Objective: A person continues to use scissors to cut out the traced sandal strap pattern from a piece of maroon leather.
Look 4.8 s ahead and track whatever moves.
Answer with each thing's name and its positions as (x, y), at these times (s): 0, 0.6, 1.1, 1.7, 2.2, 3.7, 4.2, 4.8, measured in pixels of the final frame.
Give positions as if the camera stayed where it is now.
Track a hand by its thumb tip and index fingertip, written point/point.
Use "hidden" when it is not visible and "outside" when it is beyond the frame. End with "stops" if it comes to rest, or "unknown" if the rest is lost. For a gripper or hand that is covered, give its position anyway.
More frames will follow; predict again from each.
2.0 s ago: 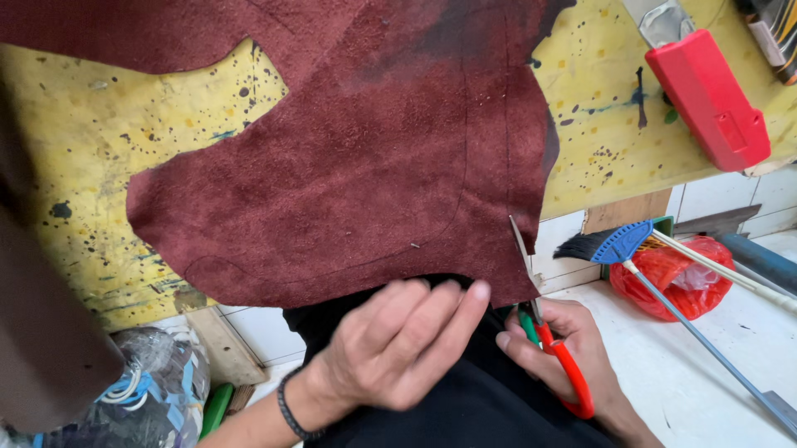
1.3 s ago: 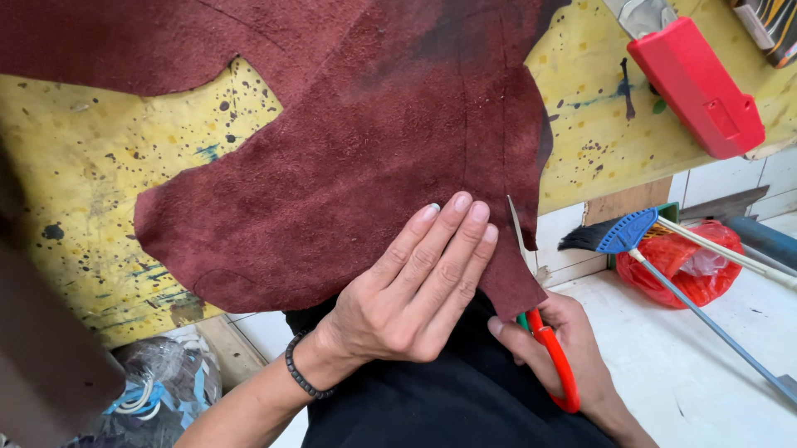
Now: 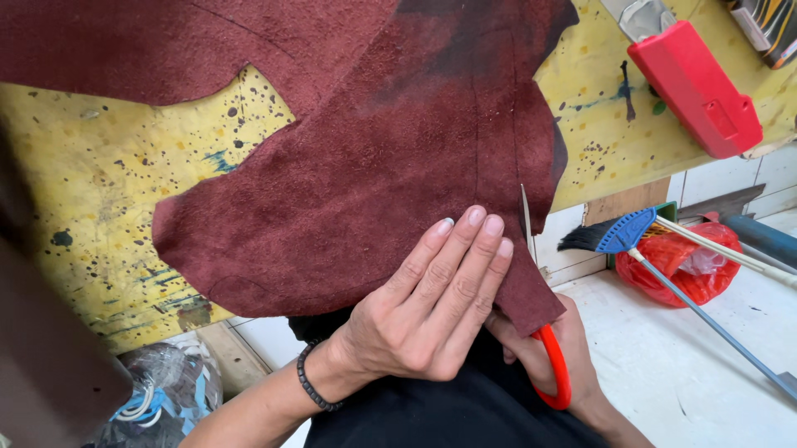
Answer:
left hand: (483, 303)/(509, 244) (489, 303)/(514, 246) (488, 305)/(516, 250) (493, 292)/(515, 242) (497, 280)/(518, 229) (490, 287)/(518, 230) (494, 283)/(522, 231) (497, 294)/(524, 239)
right hand: (478, 314)/(479, 320) (488, 312)/(501, 330) (483, 312)/(493, 326) (482, 311)/(489, 322) (480, 312)/(482, 320) (473, 306)/(465, 305) (478, 305)/(467, 302) (483, 303)/(469, 295)

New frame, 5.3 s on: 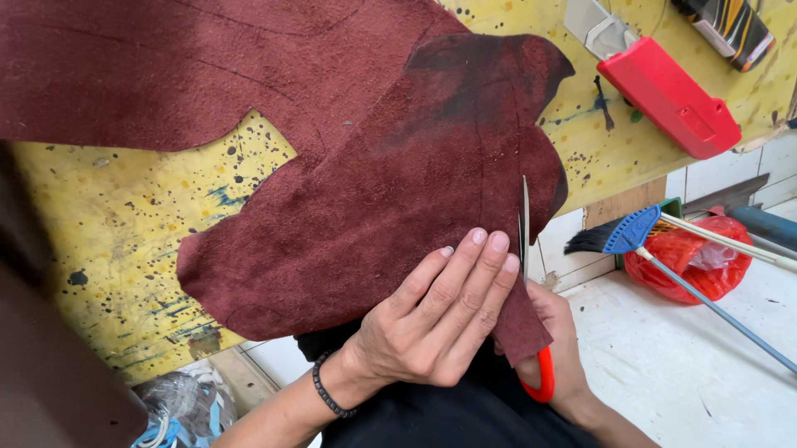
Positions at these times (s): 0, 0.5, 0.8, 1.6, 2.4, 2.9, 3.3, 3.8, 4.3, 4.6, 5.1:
maroon suede leather piece: (376, 165) (377, 163) (333, 137) (330, 175) (345, 108) (337, 109) (348, 117) (339, 128) (328, 140) (317, 142) (280, 43)
scissors with red and green handles: (529, 291) (531, 288) (537, 273) (580, 237) (612, 260) (615, 257) (612, 256) (617, 253) (618, 251) (625, 247) (613, 254)
left hand: (492, 314)/(516, 260) (491, 317)/(519, 262) (430, 257)/(475, 175) (443, 96)/(463, 8) (474, 154)/(475, 39) (471, 154)/(472, 34) (481, 172)/(485, 55) (481, 179)/(481, 87) (484, 160)/(472, 73) (465, 100)/(443, 119) (461, 70)/(429, 134)
right hand: (491, 312)/(480, 310) (494, 315)/(482, 303) (484, 298)/(490, 288) (533, 267)/(542, 271) (559, 263)/(557, 267) (567, 272)/(586, 276) (561, 261)/(554, 256) (574, 262)/(591, 280) (580, 256)/(583, 271) (571, 250)/(578, 265) (565, 271)/(586, 289)

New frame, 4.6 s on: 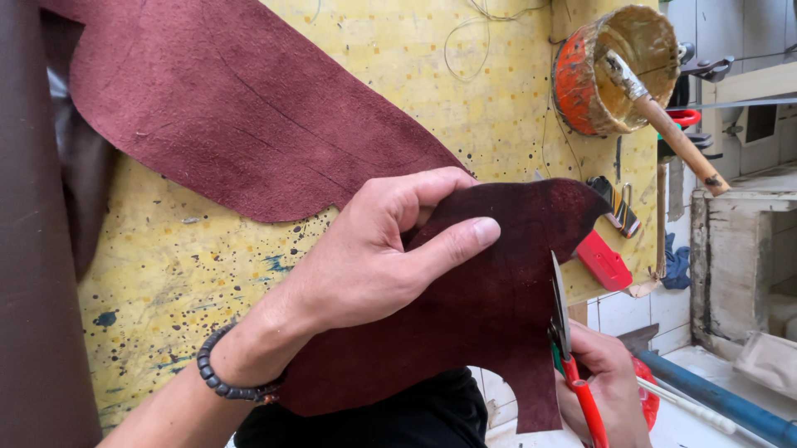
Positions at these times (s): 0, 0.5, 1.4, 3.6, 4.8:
maroon suede leather piece: (411, 236) (379, 176) (388, 178) (403, 183) (390, 198)
scissors with red and green handles: (567, 352) (556, 362) (538, 394) (538, 385) (545, 366)
left hand: (495, 229)/(477, 237) (480, 211)/(456, 244) (479, 226)/(496, 224) (498, 273)/(526, 231) (502, 276)/(532, 229)
right hand: (528, 351)/(533, 365) (519, 375)/(537, 393) (514, 408)/(533, 423) (486, 386)/(481, 377) (502, 364)/(508, 383)

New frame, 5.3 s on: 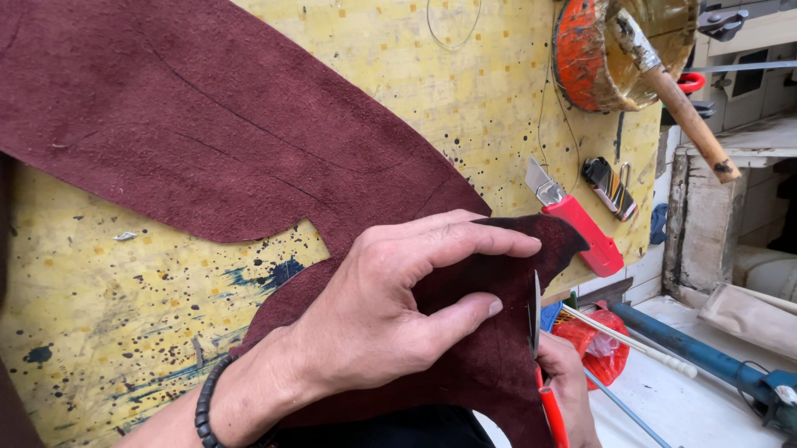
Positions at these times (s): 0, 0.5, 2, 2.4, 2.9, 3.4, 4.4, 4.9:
maroon suede leather piece: (359, 218) (358, 217) (366, 223) (368, 227) (370, 228) (372, 233) (365, 234) (355, 235)
scissors with red and green handles: (538, 361) (538, 361) (535, 355) (537, 363) (534, 365) (540, 365) (552, 372) (548, 374)
left hand: (494, 300)/(534, 246) (490, 300)/(534, 240) (484, 330)/(547, 249) (483, 344)/(550, 249) (470, 349)/(550, 264) (462, 366)/(545, 280) (444, 392)/(529, 314) (423, 396)/(515, 328)
right hand: (492, 360)/(498, 377) (493, 364)/(511, 384) (493, 355)/(513, 376) (507, 359)/(537, 382) (502, 372)/(531, 388) (505, 373)/(543, 386) (530, 388)/(569, 393) (536, 392)/(587, 386)

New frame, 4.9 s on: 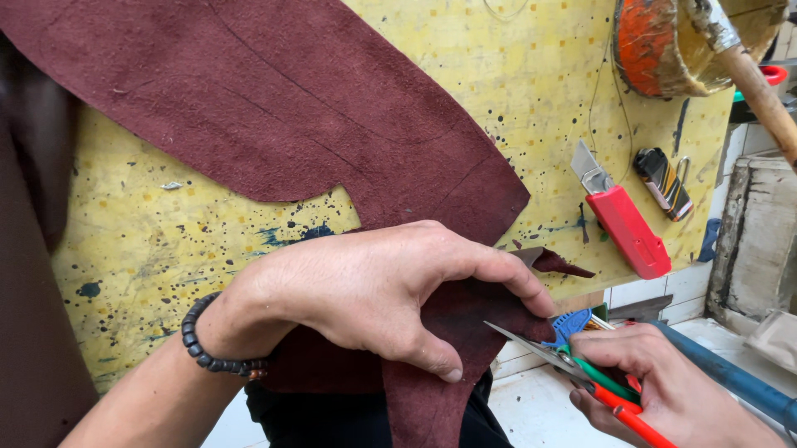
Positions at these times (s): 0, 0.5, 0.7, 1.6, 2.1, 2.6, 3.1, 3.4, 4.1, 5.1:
maroon suede leather piece: (392, 199) (384, 206) (381, 207) (384, 208) (405, 182) (416, 296) (352, 195) (341, 219) (348, 221) (331, 234)
scissors with red and green handles: (578, 373) (571, 373) (568, 371) (554, 370) (597, 369) (511, 377) (472, 375) (453, 393) (435, 406) (456, 407)
left hand: (448, 371)/(552, 312) (434, 377)/(533, 320) (432, 381)/(526, 323) (429, 382)/(523, 328) (521, 357)/(546, 250) (555, 239)/(588, 186) (392, 397)/(386, 341) (379, 387)/(318, 378) (357, 370)/(342, 355) (346, 383)/(328, 348)
right hand: (562, 390)/(619, 391) (561, 391)/(609, 393) (560, 392)/(610, 395) (531, 385)/(586, 385) (557, 394)/(609, 396) (482, 438)/outside (446, 431)/(473, 435) (432, 443)/(462, 441) outside (437, 436)/(466, 433)

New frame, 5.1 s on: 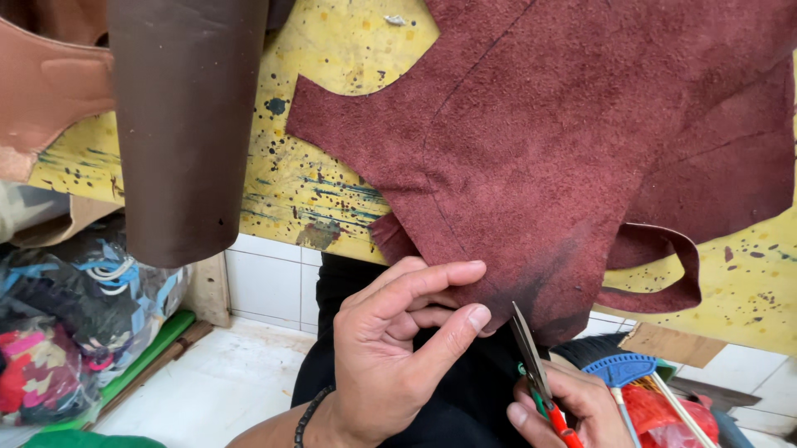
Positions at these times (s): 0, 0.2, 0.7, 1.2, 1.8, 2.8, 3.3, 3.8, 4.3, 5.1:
maroon suede leather piece: (548, 143) (536, 144) (526, 144) (525, 147) (521, 149) (516, 151) (520, 150) (543, 162) stops
left hand: (482, 311)/(477, 268) (477, 311)/(472, 269) (458, 303)/(465, 265) (468, 310)/(462, 266) (467, 312)/(462, 267) (465, 314)/(459, 270) (483, 317)/(473, 271) (507, 325)/(503, 285) stops
right hand: (508, 405)/(540, 418) (513, 398)/(545, 419) (512, 397)/(542, 419) (511, 403)/(543, 420) (509, 399)/(542, 420) (509, 400)/(542, 422) (491, 407)/(512, 415) (497, 407)/(505, 405) (501, 406)/(513, 359) (500, 403)/(505, 366)

